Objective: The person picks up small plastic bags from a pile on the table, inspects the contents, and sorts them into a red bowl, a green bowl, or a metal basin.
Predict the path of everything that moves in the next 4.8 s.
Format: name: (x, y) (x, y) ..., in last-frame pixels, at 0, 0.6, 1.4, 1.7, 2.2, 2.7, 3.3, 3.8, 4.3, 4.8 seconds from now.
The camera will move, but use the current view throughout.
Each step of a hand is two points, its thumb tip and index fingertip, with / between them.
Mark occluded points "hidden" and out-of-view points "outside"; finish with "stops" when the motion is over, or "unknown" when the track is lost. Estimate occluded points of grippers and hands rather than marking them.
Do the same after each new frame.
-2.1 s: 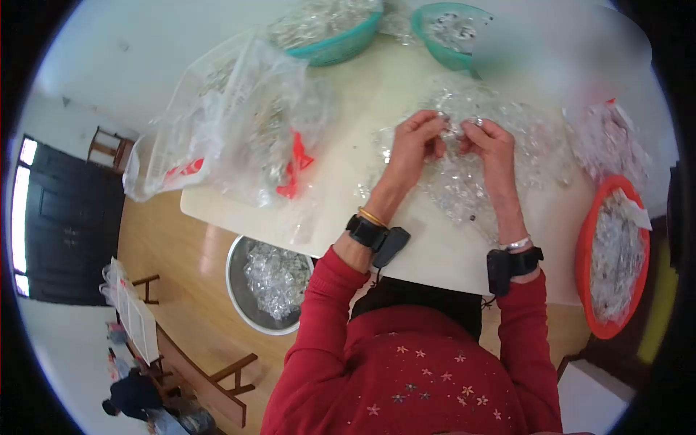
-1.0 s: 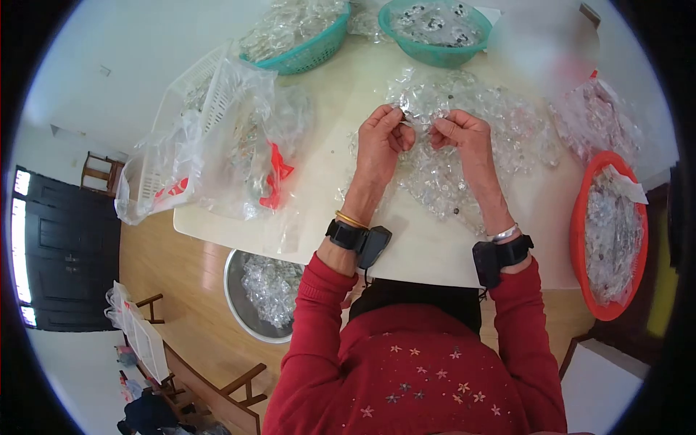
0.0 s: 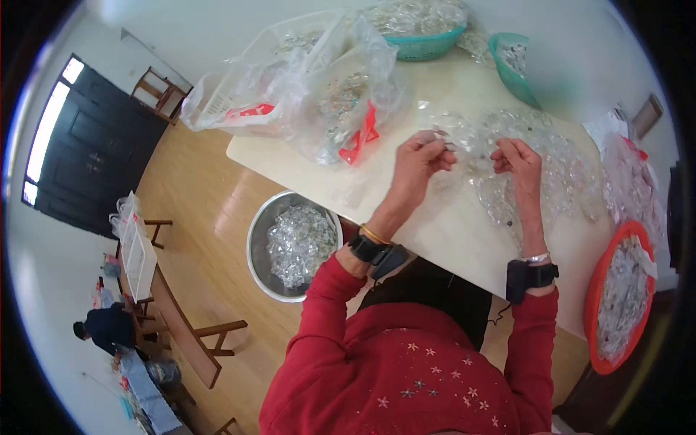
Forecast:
small clear bag with bracelet: hidden (449, 176) (449, 176) (448, 171) (444, 171) (492, 146) (505, 143) (498, 145) stops
left hand: (440, 140)/(443, 139) (445, 25)/(450, 27) (435, 200)/(444, 172) (436, 192)/(437, 160) (436, 176)/(439, 161) (476, 126)/(483, 141) (489, 137)/(491, 141) (485, 131)/(490, 135) stops
right hand: (504, 140)/(497, 142) (492, 155)/(488, 152) (492, 156)/(489, 152) (491, 155)/(487, 150) (494, 152)/(491, 148) (504, 146)/(500, 143) (519, 141)/(516, 138) (508, 147)/(505, 148) stops

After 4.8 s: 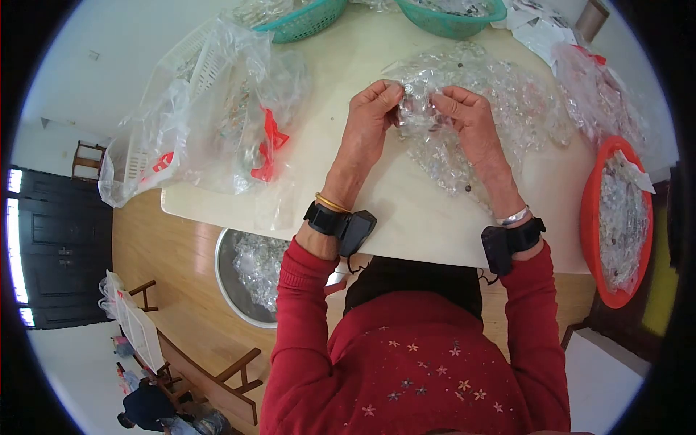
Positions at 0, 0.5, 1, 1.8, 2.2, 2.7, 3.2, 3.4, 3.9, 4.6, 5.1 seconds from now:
small clear bag with bracelet: (416, 107) (429, 99) (431, 100) (436, 99) (429, 94) (426, 88) (428, 99) (429, 96) (405, 80) hidden hidden
small clear bag with bracelet: hidden hidden hidden hidden hidden hidden hidden hidden hidden (373, 107) (371, 91)
left hand: (398, 86)/(404, 93) (414, 98)/(418, 106) (418, 104)/(420, 111) (425, 113)/(421, 119) (415, 104)/(416, 110) (412, 97)/(413, 105) (409, 101)/(407, 108) (414, 102)/(413, 109) (376, 79)/(380, 88) (365, 88)/(356, 69) (358, 89)/(359, 82)
right hand: (435, 97)/(428, 100) (444, 92)/(440, 90) (446, 88)/(440, 88) (456, 84)/(447, 85) (454, 88)/(446, 88) (447, 87)/(440, 84) (452, 87)/(444, 83) (457, 89)/(449, 88) (457, 76)/(445, 74) (455, 81)/(444, 79) (449, 87)/(437, 85)

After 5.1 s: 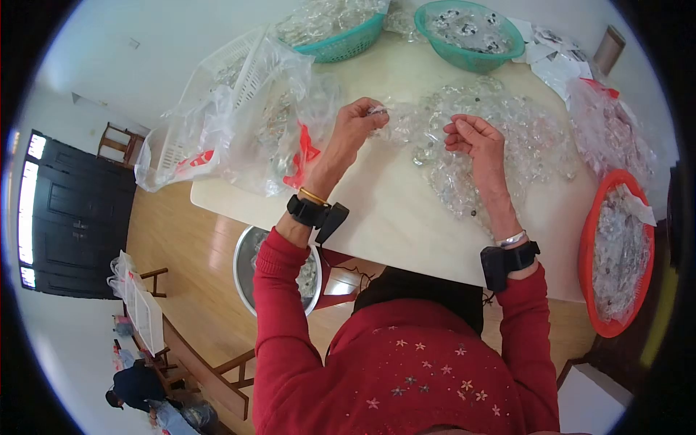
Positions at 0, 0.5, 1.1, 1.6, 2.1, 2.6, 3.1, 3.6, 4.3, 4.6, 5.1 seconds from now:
small clear bag with bracelet: (396, 120) (442, 134) (441, 140) (402, 18) (408, 47) stops
small clear bag with bracelet: hidden hidden hidden (400, 131) (390, 136) (394, 148) (399, 163) stops
left hand: (385, 117)/(386, 110) (432, 125)/(434, 128) (428, 141)/(425, 150) (386, 30)/(388, 27) (395, 135)/(386, 127) (390, 119)/(391, 119) (356, 143)/(354, 138) (357, 141)/(355, 141) (434, 130)/(434, 136) (425, 120)/(424, 127) (395, 109)/(393, 108)
right hand: (462, 121)/(453, 118) (456, 124)/(451, 126) (467, 121)/(459, 135) (471, 114)/(459, 124) (467, 115)/(456, 125) (455, 123)/(448, 124) (452, 127)/(447, 125) (452, 128)/(447, 126) (446, 130)/(442, 126) (452, 127)/(448, 125) (455, 126)/(450, 124)

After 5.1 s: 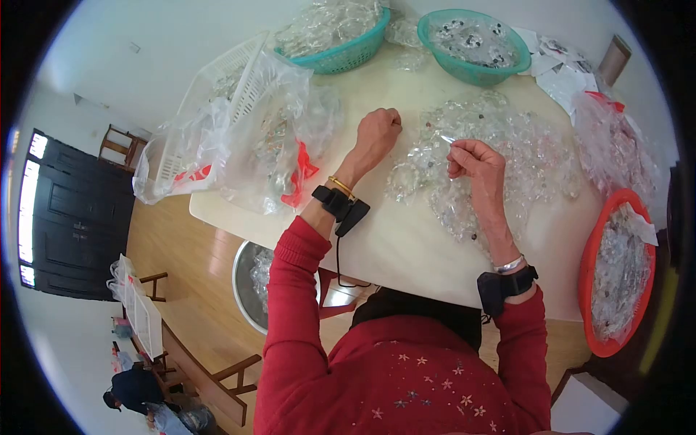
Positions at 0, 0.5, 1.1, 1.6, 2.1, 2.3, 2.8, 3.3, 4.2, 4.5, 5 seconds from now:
small clear bag with dark-beaded bracelet: hidden hidden hidden hidden hidden (434, 127) (433, 124) (448, 113) (285, 33) hidden hidden
left hand: (396, 125)/(394, 124) (416, 127)/(425, 134) (406, 128)/(408, 129) (425, 140)/(423, 135) (428, 147)/(426, 144) (415, 134)/(412, 131) (424, 122)/(417, 114) (430, 108)/(423, 105) (310, 48)/(306, 50) (298, 92)/(301, 89) (391, 205)/(384, 176)

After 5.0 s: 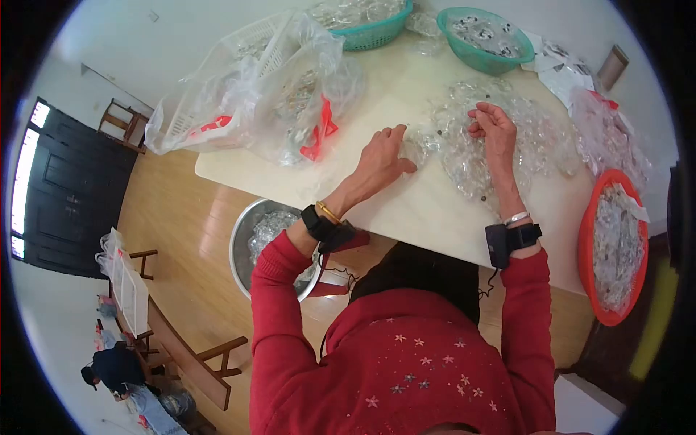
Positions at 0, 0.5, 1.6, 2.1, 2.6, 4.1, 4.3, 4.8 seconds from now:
small clear bag with bracelet: (412, 150) (424, 133) (417, 63) (403, 6) hidden hidden hidden hidden
small clear bag with bracelet: hidden hidden (501, 208) (501, 208) (501, 208) (532, 175) (522, 170) (499, 163)
left hand: (408, 160)/(403, 133) (408, 135)/(408, 138) (420, 64)/(420, 69) (391, 13)/(397, 20) (458, 137)/(450, 117) (479, 195)/(487, 189) (504, 172)/(503, 170) (496, 161)/(499, 162)
right hand: (479, 111)/(476, 104) (463, 132)/(458, 127) (502, 125)/(494, 130) (532, 223)/(527, 221) (518, 229)/(514, 226) (543, 178)/(551, 167) (539, 174)/(542, 165) (521, 164)/(519, 159)

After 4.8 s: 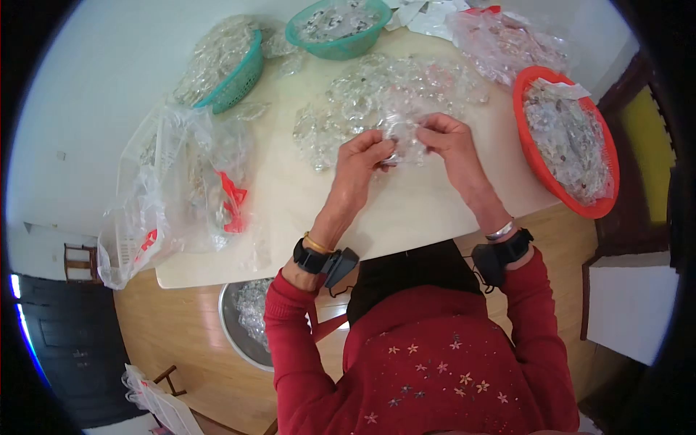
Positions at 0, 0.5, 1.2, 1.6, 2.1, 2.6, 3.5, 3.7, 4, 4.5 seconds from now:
small clear bag with bracelet: (289, 65) (289, 65) (289, 65) (289, 65) (289, 65) (289, 65) (289, 65) (286, 59) (281, 70) (276, 93)
small clear bag with bracelet: (402, 138) (396, 147) (309, 138) hidden hidden hidden hidden hidden hidden hidden
small clear bag with bracelet: (250, 112) (250, 112) (250, 112) (250, 112) (247, 106) (271, 100) hidden hidden hidden hidden
left hand: (391, 142)/(395, 141) (383, 153)/(388, 152) (282, 145)/(291, 147) (215, 60)/(220, 54) (258, 112)/(256, 106) (261, 88)/(268, 90) (297, 69)/(290, 69) (287, 69)/(282, 73) (268, 80)/(275, 75) (265, 91)/(270, 87)
right hand: (418, 129)/(415, 125) (409, 139)/(407, 145) (419, 111)/(415, 109) (416, 116)/(414, 102) stops

